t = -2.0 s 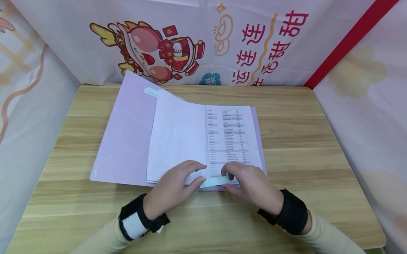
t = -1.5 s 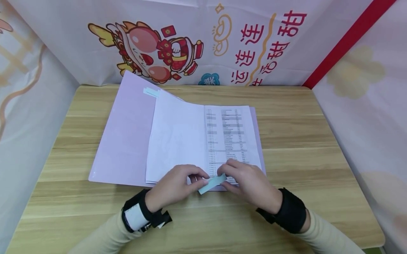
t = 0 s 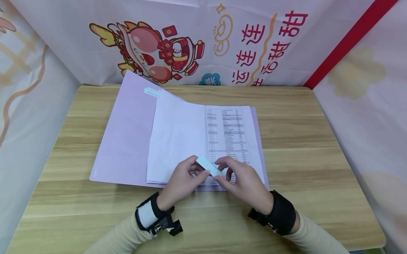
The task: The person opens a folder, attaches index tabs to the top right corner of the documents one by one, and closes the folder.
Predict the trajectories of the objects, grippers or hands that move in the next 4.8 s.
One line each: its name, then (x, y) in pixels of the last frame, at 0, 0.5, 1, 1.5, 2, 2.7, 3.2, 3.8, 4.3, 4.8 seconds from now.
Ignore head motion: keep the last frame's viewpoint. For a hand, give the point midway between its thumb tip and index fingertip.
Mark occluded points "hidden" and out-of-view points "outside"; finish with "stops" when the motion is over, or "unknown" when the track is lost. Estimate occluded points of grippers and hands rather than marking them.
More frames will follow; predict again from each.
left hand: (206, 168) (206, 169) (198, 164) (198, 170) stops

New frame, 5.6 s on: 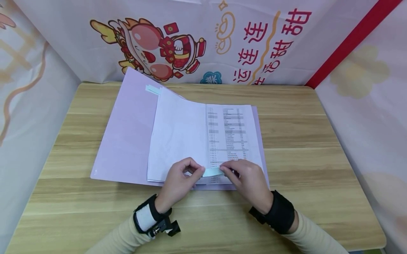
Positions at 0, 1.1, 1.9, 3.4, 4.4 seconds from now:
light blue index tab pad: (212, 172) (211, 174) (211, 180) (212, 180) (212, 186)
light blue index tab: hidden (216, 174) (214, 177) (213, 176) (225, 174)
left hand: (201, 170) (211, 174) (211, 181) (208, 181) (210, 188)
right hand: (217, 168) (215, 172) (212, 175) (217, 178) (230, 169)

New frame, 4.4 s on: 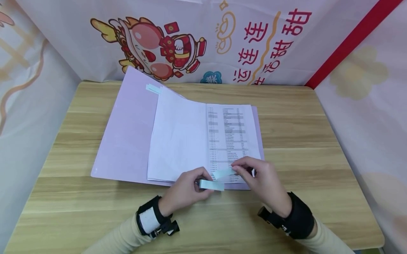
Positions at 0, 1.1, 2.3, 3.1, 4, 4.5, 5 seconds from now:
light blue index tab pad: (212, 186) (213, 198) stops
light blue index tab: (225, 173) (229, 165) (236, 158) (256, 116) (253, 109) stops
left hand: (210, 187) (208, 199) (211, 196) (237, 127) (237, 114) (237, 125) (241, 123)
right hand: (230, 168) (232, 162) (239, 153) (258, 112) (255, 108) stops

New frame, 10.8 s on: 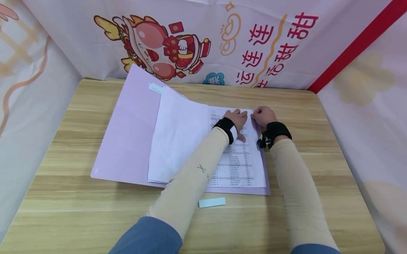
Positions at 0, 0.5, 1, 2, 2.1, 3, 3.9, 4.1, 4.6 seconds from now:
left hand: (243, 129) (243, 130) (243, 129) (243, 130) (243, 131) (243, 130) (242, 131) (241, 132) (246, 147)

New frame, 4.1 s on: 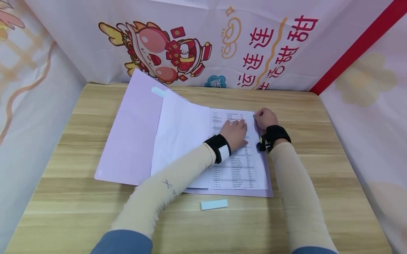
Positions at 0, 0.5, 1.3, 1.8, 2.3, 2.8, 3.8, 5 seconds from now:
left hand: (243, 134) (248, 149) (243, 171) (241, 171) (237, 173) (238, 175) (237, 172) (241, 173)
right hand: (253, 116) (253, 115) (254, 130) (261, 154) (262, 165) (262, 166) (257, 165) (258, 163)

